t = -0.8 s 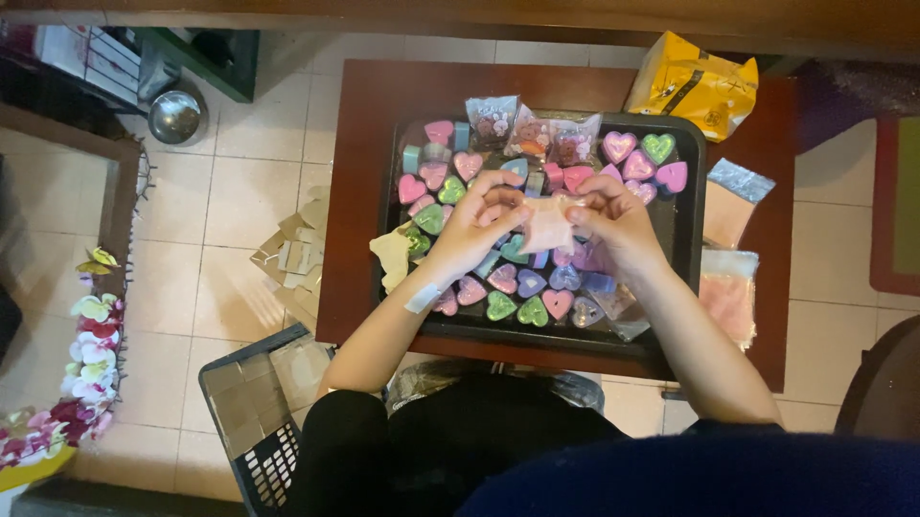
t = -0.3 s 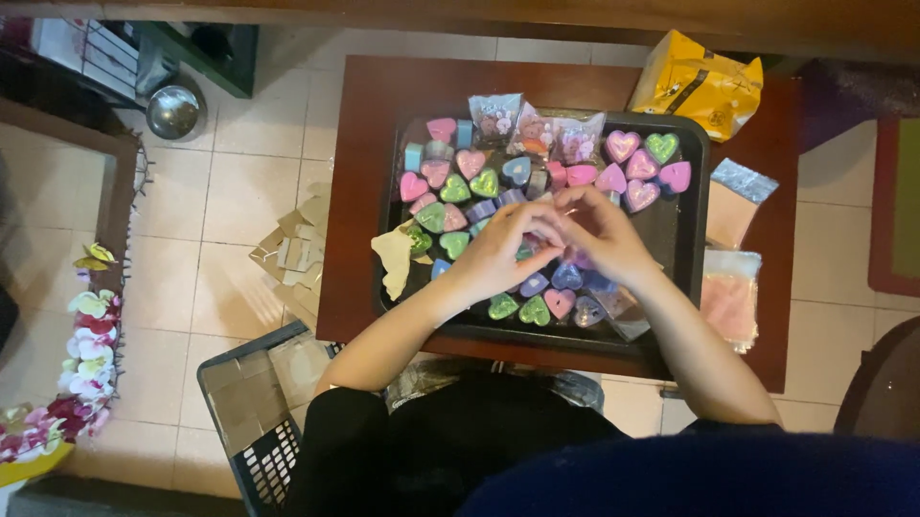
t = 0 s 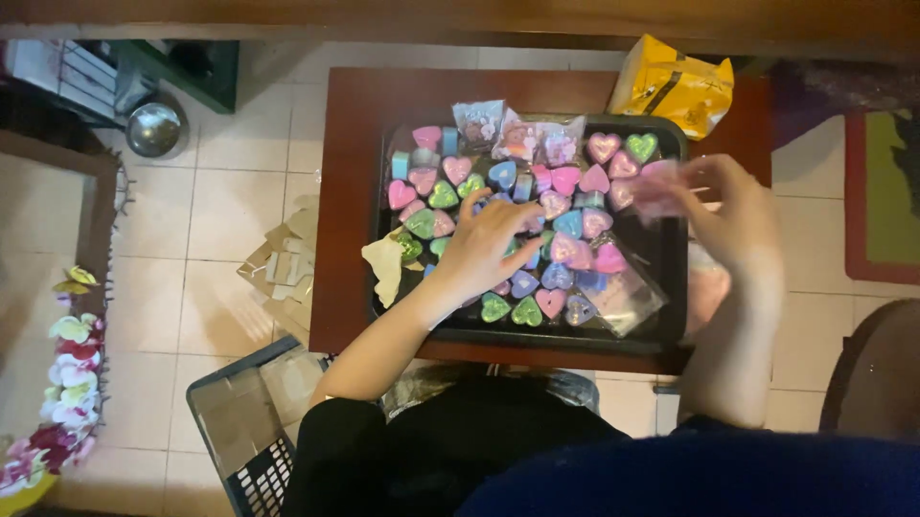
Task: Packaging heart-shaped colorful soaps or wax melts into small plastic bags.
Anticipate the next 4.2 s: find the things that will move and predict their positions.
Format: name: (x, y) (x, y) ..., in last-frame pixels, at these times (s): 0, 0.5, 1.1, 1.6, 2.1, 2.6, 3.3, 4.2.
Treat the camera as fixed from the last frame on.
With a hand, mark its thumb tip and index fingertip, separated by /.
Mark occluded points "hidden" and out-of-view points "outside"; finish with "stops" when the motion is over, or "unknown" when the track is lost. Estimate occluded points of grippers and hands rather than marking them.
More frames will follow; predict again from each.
small plastic bag with pink heart soap: (658, 194) (644, 227) stops
pale yellow wiping cloth: (384, 264) (384, 264) (397, 261) (495, 178) (509, 234) (519, 235) (508, 228) (501, 247)
pink and blue heart soap: (569, 224) (569, 224) (530, 224) (516, 210) (528, 219) stops
left hand: (541, 243)/(539, 213) (525, 224)/(528, 205) (390, 264)/(390, 242) (479, 194)/(482, 165) (505, 233)/(517, 187) (512, 236)/(523, 212) (504, 219)/(518, 199) (513, 233)/(528, 224)
right hand: (673, 186)/(687, 171) (645, 205)/(662, 172) (529, 239)/(515, 197) (512, 233)/(522, 190) (517, 246)/(523, 199) (516, 241)/(517, 198) (515, 248)/(510, 201) (512, 255)/(511, 208)

